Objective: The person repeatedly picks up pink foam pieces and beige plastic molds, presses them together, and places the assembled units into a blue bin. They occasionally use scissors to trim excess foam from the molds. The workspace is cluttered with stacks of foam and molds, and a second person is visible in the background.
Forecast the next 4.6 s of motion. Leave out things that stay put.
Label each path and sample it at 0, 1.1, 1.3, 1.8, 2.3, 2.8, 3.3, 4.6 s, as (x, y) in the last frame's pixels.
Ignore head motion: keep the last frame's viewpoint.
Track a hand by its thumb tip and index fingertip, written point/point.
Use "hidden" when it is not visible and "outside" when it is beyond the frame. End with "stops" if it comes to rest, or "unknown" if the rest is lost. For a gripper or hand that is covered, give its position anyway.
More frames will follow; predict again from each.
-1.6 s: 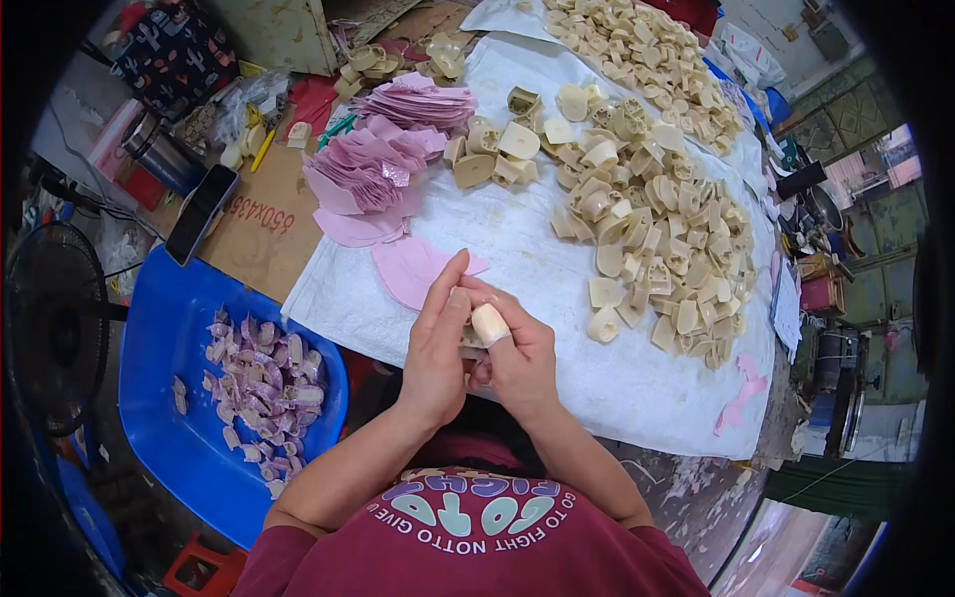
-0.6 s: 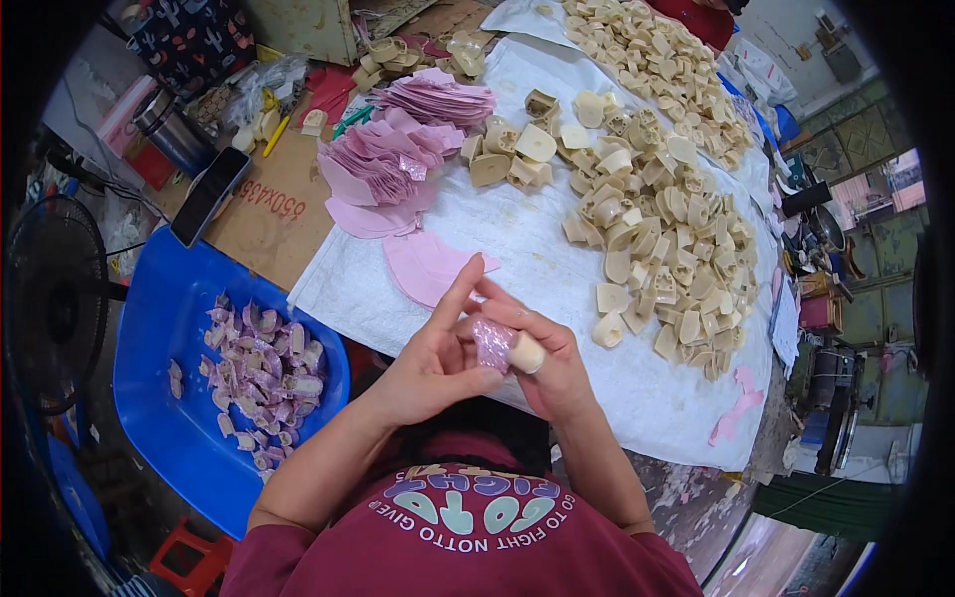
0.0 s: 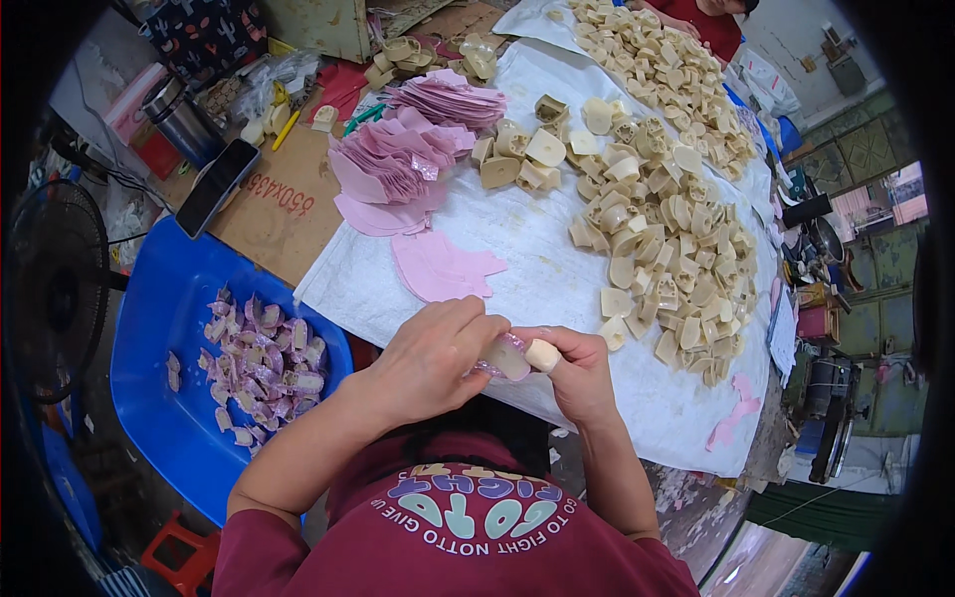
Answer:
heel block wrapped in shiny pink material: (506, 358) (505, 316) (510, 314) (479, 316) (222, 312) hidden hidden hidden
curved pink cover piece: (442, 267) (442, 267) (442, 267) (442, 267) (442, 267) (442, 267) (442, 267) (531, 276)
left hand: (481, 370)/(503, 327) (514, 337)/(485, 306) (508, 332)/(497, 294) (459, 272)/(500, 303) (237, 323)/(228, 319) (323, 325)/(288, 292) (382, 313)/(349, 263) (442, 335)/(430, 299)
right hand: (525, 347)/(511, 331) (524, 321)/(510, 285) (516, 324)/(509, 284) (483, 344)/(483, 286) outside/(808, 584) outside outside (554, 305)/(557, 291)

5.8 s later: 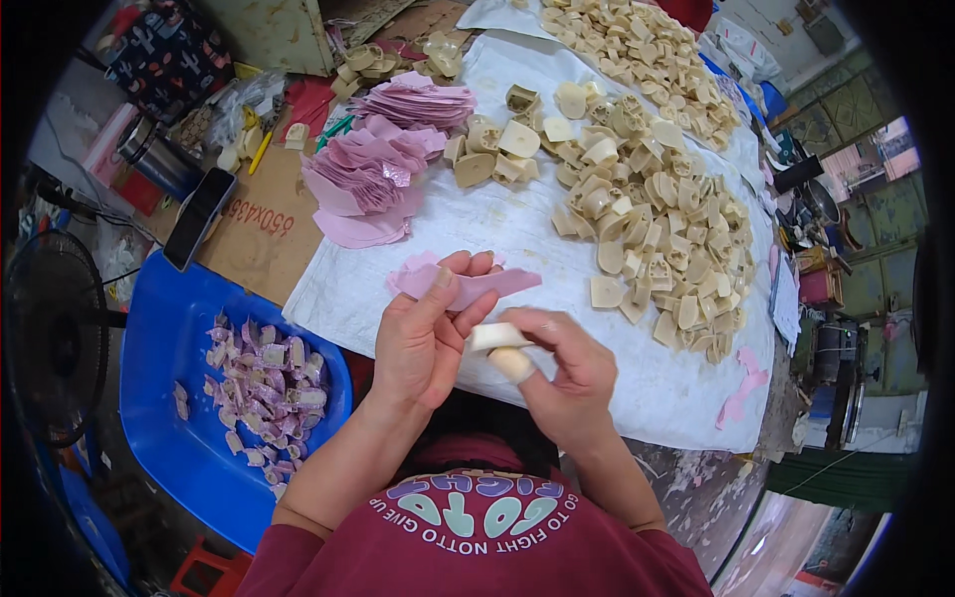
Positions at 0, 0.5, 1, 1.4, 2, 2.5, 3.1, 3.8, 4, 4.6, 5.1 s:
cream plastic heel block: (497, 337) (496, 337) (500, 320) (496, 327) (477, 339) (496, 318) (470, 327) (499, 336) (497, 317) (502, 342) (491, 331)
curved pink cover piece: (470, 285) (452, 301) (479, 305) (468, 329) (468, 337) (477, 327) (500, 318) (487, 333) (502, 328) (493, 345) (489, 319)
left hand: (442, 270)/(466, 253) (451, 294)/(487, 269) (464, 307)/(483, 299) (463, 314)/(478, 308) (476, 333)/(474, 319) (478, 314)/(488, 300) (460, 346)/(453, 328) (481, 355)/(497, 344) (485, 341)/(493, 327) (502, 335)/(494, 316) (485, 332)/(483, 316)
right hand: (507, 356)/(507, 317) (511, 349)/(523, 322) (525, 346)/(524, 315) (518, 344)/(520, 324) (496, 353)/(495, 335) (489, 332)/(497, 314) (509, 352)/(537, 282) (530, 348)/(514, 313) (514, 346)/(510, 305) (525, 342)/(522, 315) (516, 337)/(511, 321)

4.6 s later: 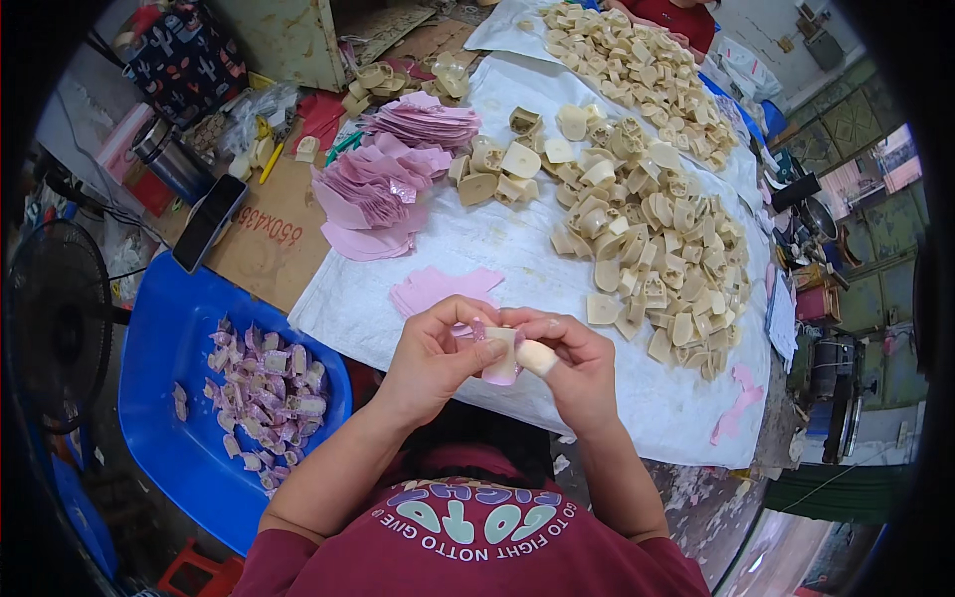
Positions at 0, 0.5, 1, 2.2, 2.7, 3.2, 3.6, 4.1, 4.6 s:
cream plastic heel block: (500, 352) (489, 342) (475, 335) (491, 343) (497, 358) (501, 359) (502, 344) (503, 324) (497, 314)
curved pink cover piece: (491, 355) (488, 331) (457, 355) (473, 333) (494, 367) (503, 349) (502, 350) (504, 310) (501, 304)
left hand: (500, 346)/(493, 328) (484, 344)/(482, 329) (449, 312)/(482, 287) (473, 342)/(467, 269) (466, 369)/(518, 301) (477, 376)/(494, 326) (510, 359)/(492, 326) (522, 339)/(489, 309) (504, 332)/(484, 296)
right hand: (521, 354)/(519, 328) (513, 349)/(508, 334) (493, 341)/(488, 295) (496, 361)/(484, 302) (515, 334)/(495, 325) (520, 345)/(504, 333) (530, 317)/(508, 304) (535, 308)/(512, 287) (500, 324)/(495, 285)

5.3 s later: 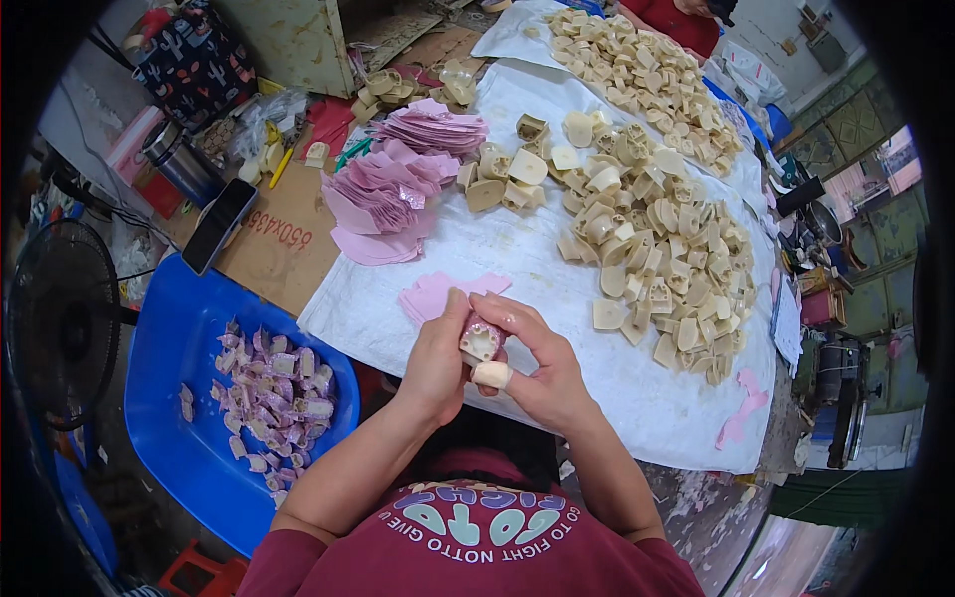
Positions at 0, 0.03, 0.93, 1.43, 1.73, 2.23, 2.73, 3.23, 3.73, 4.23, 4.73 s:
beige plastic heel block: (609, 315) (609, 315) (609, 315) (609, 315) (612, 327) (616, 343) (500, 364) (499, 353) (503, 360) (511, 370) (500, 375)
curved pink cover piece: (442, 293) (442, 293) (439, 295) (514, 279) (460, 315) (479, 314) (475, 319) (470, 321) (492, 350) (522, 350) (498, 378)
left hand: (457, 292)/(501, 318) (456, 292)/(499, 319) (340, 348)/(326, 324) (464, 352)/(455, 309) (429, 309)/(446, 301) (448, 300)/(470, 296) (449, 321)/(491, 303) (470, 333)/(497, 317) (475, 356)/(489, 350) (487, 360)/(501, 296) (494, 370)/(508, 318)
right hand: (478, 368)/(479, 310) (479, 371)/(478, 313) (454, 324)/(456, 311) (533, 308)/(536, 295) (576, 330)/(573, 292) (623, 365)/(624, 333) (514, 374)/(520, 349) (517, 372)/(522, 346) (521, 389)/(516, 355) (537, 381)/(527, 360) (521, 383)/(506, 363)

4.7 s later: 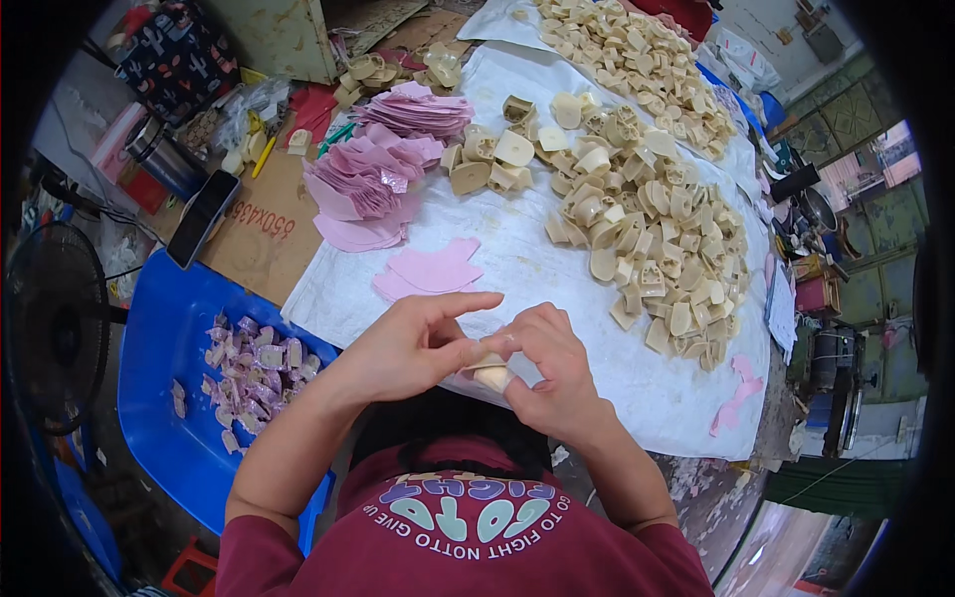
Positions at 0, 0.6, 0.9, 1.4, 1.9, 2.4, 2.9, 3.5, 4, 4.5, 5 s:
beige plastic heel block: (486, 363) (499, 332) (503, 342) (501, 370) (486, 332) (493, 339) (481, 347) (472, 324) (469, 328) (468, 329) (464, 335)
curved pink cover piece: (480, 366) (477, 349) (491, 339) (517, 354) (475, 337) (480, 352) (484, 367) (457, 343) (479, 352) (458, 316) (468, 331)
left hand: (481, 357)/(495, 304) (477, 321)/(482, 321) (484, 344)/(487, 336) (479, 389)/(489, 378) (476, 355)/(492, 339) (493, 347)/(495, 330) (487, 345)/(479, 335) (445, 303)/(476, 278) (467, 299)/(475, 260) (466, 312)/(469, 263) (475, 367)/(445, 264)
right hand: (510, 370)/(493, 350) (492, 350)/(493, 332) (504, 356)/(507, 332) (548, 356)/(520, 338) (506, 350)/(497, 318) (501, 358)/(503, 331) (505, 346)/(502, 335) (507, 339)/(510, 287) (488, 325)/(468, 291) (474, 344)/(461, 295) (477, 347)/(464, 301)

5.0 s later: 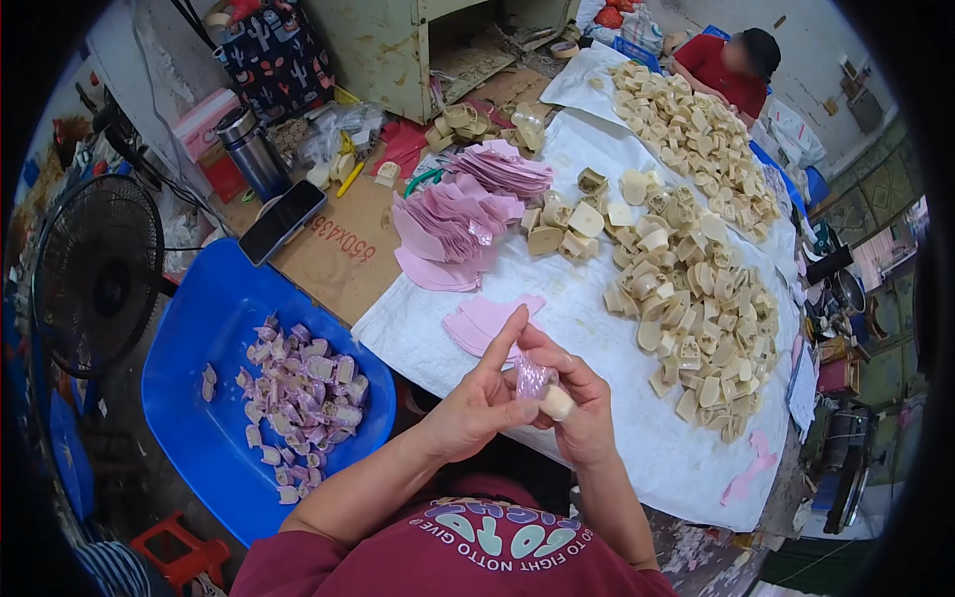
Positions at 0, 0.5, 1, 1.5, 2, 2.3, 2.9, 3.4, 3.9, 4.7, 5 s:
beige plastic heel block: (534, 379) (545, 393) (548, 380) (551, 369) (535, 358) (544, 369) (624, 429) hidden hidden hidden hidden
curved pink cover piece: (533, 376) (543, 400) (547, 368) (557, 356) (536, 344) (546, 356) (628, 422) hidden hidden hidden hidden
left hand: (538, 408)/(519, 314) (514, 387)/(577, 354) (516, 390)/(548, 349) (549, 387)/(540, 350) (545, 372)/(519, 342) (551, 387)/(541, 355) (612, 441)/(629, 405) (668, 453)/(673, 447) (344, 375)/(352, 356) (315, 419)/(276, 393) (302, 458)/(279, 458)
right hand: (539, 392)/(533, 350) (564, 367)/(547, 354) (562, 367)/(552, 352) (579, 354)/(558, 344) (554, 346)/(540, 325) (564, 368)/(556, 338) (637, 434)/(598, 443) (660, 466)/(632, 479) (568, 403)/(555, 392) (610, 397)/(604, 378) (612, 399)/(605, 380)

